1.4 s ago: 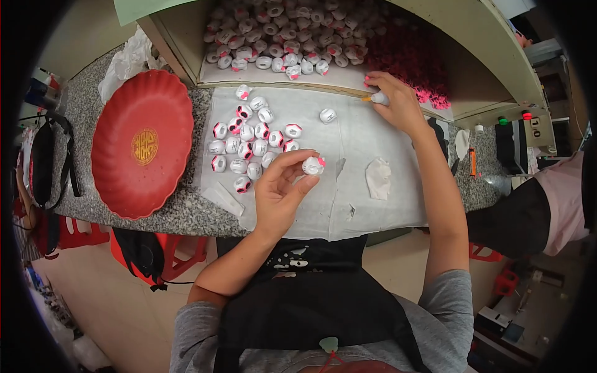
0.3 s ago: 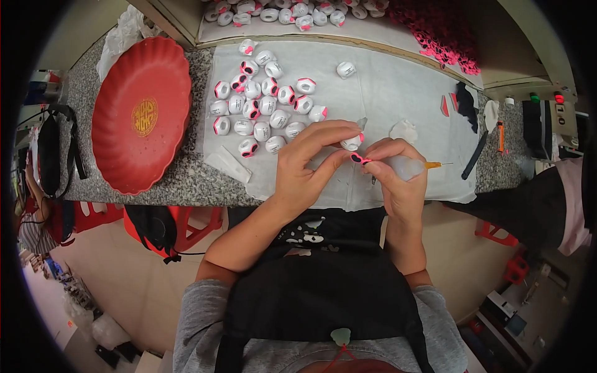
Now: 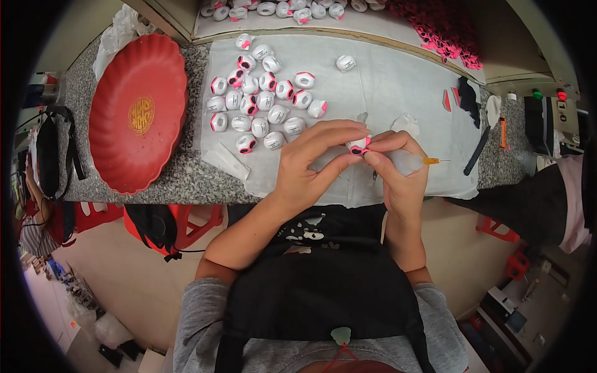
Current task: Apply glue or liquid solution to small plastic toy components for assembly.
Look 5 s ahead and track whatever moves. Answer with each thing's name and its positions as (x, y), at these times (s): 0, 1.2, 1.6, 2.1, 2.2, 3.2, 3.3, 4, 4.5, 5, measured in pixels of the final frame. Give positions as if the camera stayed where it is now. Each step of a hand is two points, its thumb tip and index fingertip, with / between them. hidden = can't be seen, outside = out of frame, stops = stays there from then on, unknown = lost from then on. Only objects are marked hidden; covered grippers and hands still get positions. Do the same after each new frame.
translucent glue bottle with orange needle tip: (408, 162) (400, 166) (398, 161) (400, 161) (401, 155) (438, 160) (449, 171) (412, 200) stops
white toy head with pink bow: (358, 145) (366, 156) (363, 148) (366, 149) (350, 133) hidden hidden hidden hidden hidden
white toy head with pink bow: (244, 41) (244, 41) (244, 41) (244, 41) (244, 41) (358, 133) (353, 137) (346, 135) stops
tiny pink toy sunglasses: (359, 151) (363, 163) (358, 154) hidden hidden hidden hidden hidden hidden hidden
left hand: (350, 156)/(357, 134) (355, 166)/(366, 145) (353, 164)/(361, 139) (358, 161)/(361, 142) (344, 143)/(349, 127) (354, 142)/(361, 119) (347, 147)/(352, 123) (346, 154)/(342, 118) (347, 154)/(342, 118) (349, 154)/(347, 122)
right hand: (366, 156)/(376, 149) (363, 168)/(369, 142) (362, 161)/(366, 133) (367, 161)/(372, 133) (373, 152)/(383, 118) (428, 172)/(437, 144) (451, 183)/(460, 160) (382, 218)/(428, 195) (389, 215)/(433, 196) (385, 214)/(429, 194)

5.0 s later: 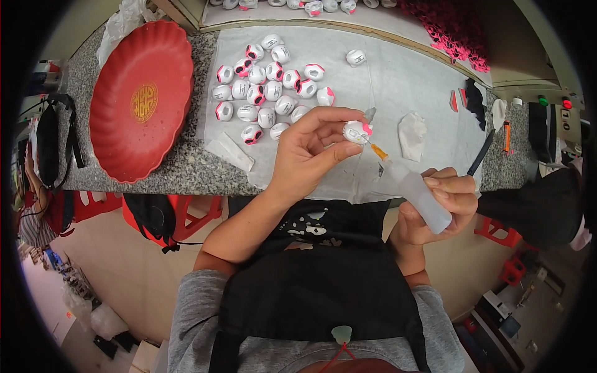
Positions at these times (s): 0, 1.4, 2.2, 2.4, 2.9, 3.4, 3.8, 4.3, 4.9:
translucent glue bottle with orange needle tip: (421, 197) (464, 111) (414, 58) (423, 82) (433, 161) (410, 162) (399, 161) (406, 169) (404, 164)
white toy head with pink bow: (357, 131) (334, 118) (326, 112) (316, 117) (357, 124) (363, 140) (368, 150) (372, 158) (370, 145)
tiny pink toy sunglasses: hidden hidden (405, 41) (399, 63) (385, 147) (360, 146) (365, 157) (370, 165) (365, 152)
left hand: (358, 148)/(357, 116) (335, 136)/(327, 101) (328, 128)/(317, 97) (316, 132)/(307, 101) (351, 139)/(352, 105) (353, 152)/(361, 124) (355, 161)/(364, 136) (360, 167)/(372, 145) (358, 160)/(370, 134)
right hand: (393, 210)/(437, 192) (450, 118)/(467, 103) (423, 62)/(416, 46) (410, 78)/(412, 70) (393, 153)/(400, 149) (372, 153)/(380, 143) (361, 162)/(367, 129) (364, 171)/(370, 141) (369, 158)/(370, 130)

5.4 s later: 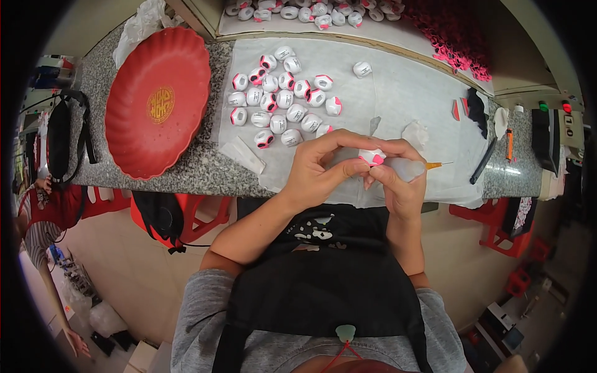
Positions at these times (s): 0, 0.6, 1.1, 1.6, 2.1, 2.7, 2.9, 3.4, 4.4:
translucent glue bottle with orange needle tip: (409, 169) (426, 156) (424, 159) (419, 158) (420, 150) (429, 190) (422, 194) stops
white toy head with pink bow: (372, 157) (359, 132) (349, 113) stops
white plastic toy head: hidden hidden hidden hidden (346, 76) (355, 128) (355, 129) (356, 129) (359, 135)
left hand: (365, 166)/(373, 145) (358, 120)/(373, 104) (322, 10)/(305, 1) outside (354, 88)/(354, 66) (355, 144)/(351, 109) (354, 147)/(350, 110) (356, 146)/(353, 112) (361, 153)/(360, 120)
right hand: (372, 168)/(372, 142) (400, 144)/(408, 113) (397, 159)/(412, 124) (394, 156)/(411, 119) (416, 159)/(419, 123) (413, 199)/(446, 184) (396, 210)/(438, 188) (390, 210)/(435, 189) (392, 204)/(435, 191)

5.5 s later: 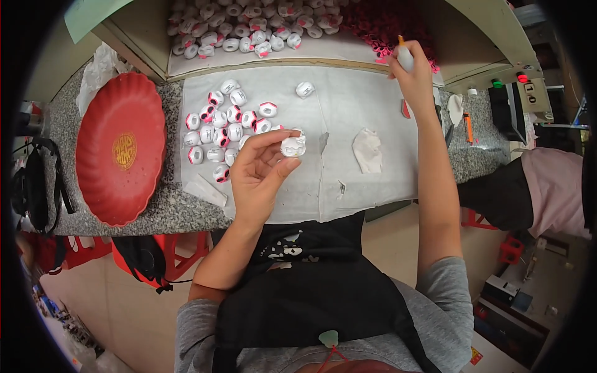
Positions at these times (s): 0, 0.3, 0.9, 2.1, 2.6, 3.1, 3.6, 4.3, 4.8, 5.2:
translucent glue bottle with orange needle tip: (405, 57) (378, 35) (381, 169) (354, 174) (357, 175) (338, 174) (337, 174) (343, 179) (351, 169) (412, 161)
white plastic toy head: (293, 145) (293, 147) (301, 149) (320, 167) (322, 171) (305, 165) (303, 165) (307, 176) (277, 156) (305, 151)
tiny pink toy sunglasses: hidden hidden (339, 163) (320, 175) (321, 179) (300, 173) hidden hidden (282, 164) (307, 159)
left hand: (297, 164)/(284, 134) (298, 162)/(286, 134) (304, 165)/(294, 134) (311, 178)/(315, 157) (312, 182)/(317, 162) (297, 175)/(297, 156) (295, 176)/(286, 155) (296, 184)/(291, 164) (270, 167)/(266, 143) (306, 166)/(300, 140)
right hand: (390, 64)/(395, 57) (376, 40)/(378, 30) (347, 165)/(351, 159) (318, 181)/(322, 152) (323, 185)/(321, 160) (315, 179)/(309, 157) (312, 181)/(305, 162) (314, 192)/(309, 170) (343, 185)/(342, 155) (409, 173)/(417, 151)

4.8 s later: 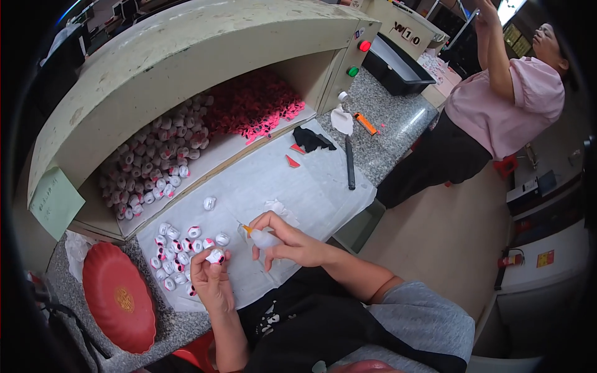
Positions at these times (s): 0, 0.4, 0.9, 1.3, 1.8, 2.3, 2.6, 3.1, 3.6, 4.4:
translucent glue bottle with orange needle tip: (265, 239) (292, 209) (277, 256) (276, 257) (278, 256) (276, 256) (276, 258) (300, 213) (394, 130) (281, 227)
white plastic toy head: (215, 256) (229, 244) (228, 247) (228, 246) (229, 246) (228, 248) (226, 248) (219, 254) (221, 251) (230, 250)
tiny pink toy sunglasses: (222, 260) (234, 249) (232, 252) (232, 252) (232, 251) (231, 253) (229, 253) (223, 259) (224, 256) (233, 255)
left hand: (214, 266)/(205, 252) (235, 254)/(223, 239) (234, 257)/(220, 240) unknown
right hand: (266, 252)/(252, 233) (292, 220)/(293, 198) (269, 275)/(284, 245) (266, 274)/(280, 246) (266, 274)/(283, 245) (267, 273)/(282, 246) (266, 274)/(280, 246) (292, 227)/(306, 205) (385, 131)/(390, 129) (260, 239)/(255, 229)

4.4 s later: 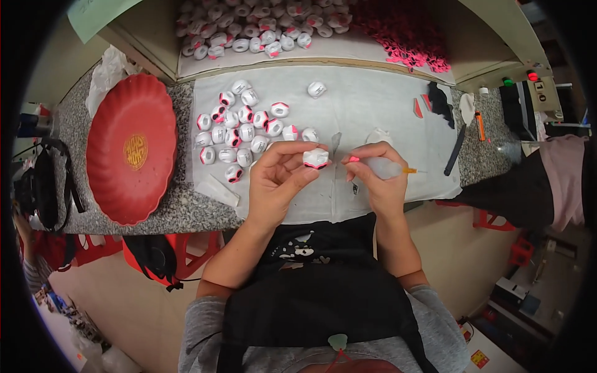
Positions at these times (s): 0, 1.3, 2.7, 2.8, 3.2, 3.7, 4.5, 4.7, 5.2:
translucent glue bottle with orange needle tip: (383, 168) (372, 170) (364, 188) (364, 190) (362, 190) (359, 191) (432, 126) (425, 125) (439, 134)
white plastic toy head: (315, 159) (332, 164) (330, 175) (329, 179) (325, 183) (326, 185) (116, 167) (122, 186) (129, 194)
tiny pink toy sunglasses: (315, 166) hidden (326, 182) (324, 186) (322, 189) (323, 192) hidden hidden hidden
tiny pink toy bow: (354, 159) (334, 173) (328, 174) (327, 178) (325, 180) hidden hidden hidden hidden
left hand: (316, 174)/(313, 145) (323, 178)/(324, 163) (319, 167)/(318, 159) (322, 169)/(320, 167) (322, 166)/(319, 172) (323, 178)/(321, 177) (116, 162)/(119, 158) (125, 182)/(118, 172) (97, 201)/(92, 186)
right hand: (351, 164)/(353, 152) (339, 173)/(346, 167) (327, 188)/(332, 162) (328, 192)/(331, 166) (326, 196)/(330, 170) (328, 197)/(330, 176) (426, 127)/(431, 111) (415, 126)/(425, 107) (301, 97)/(301, 72)

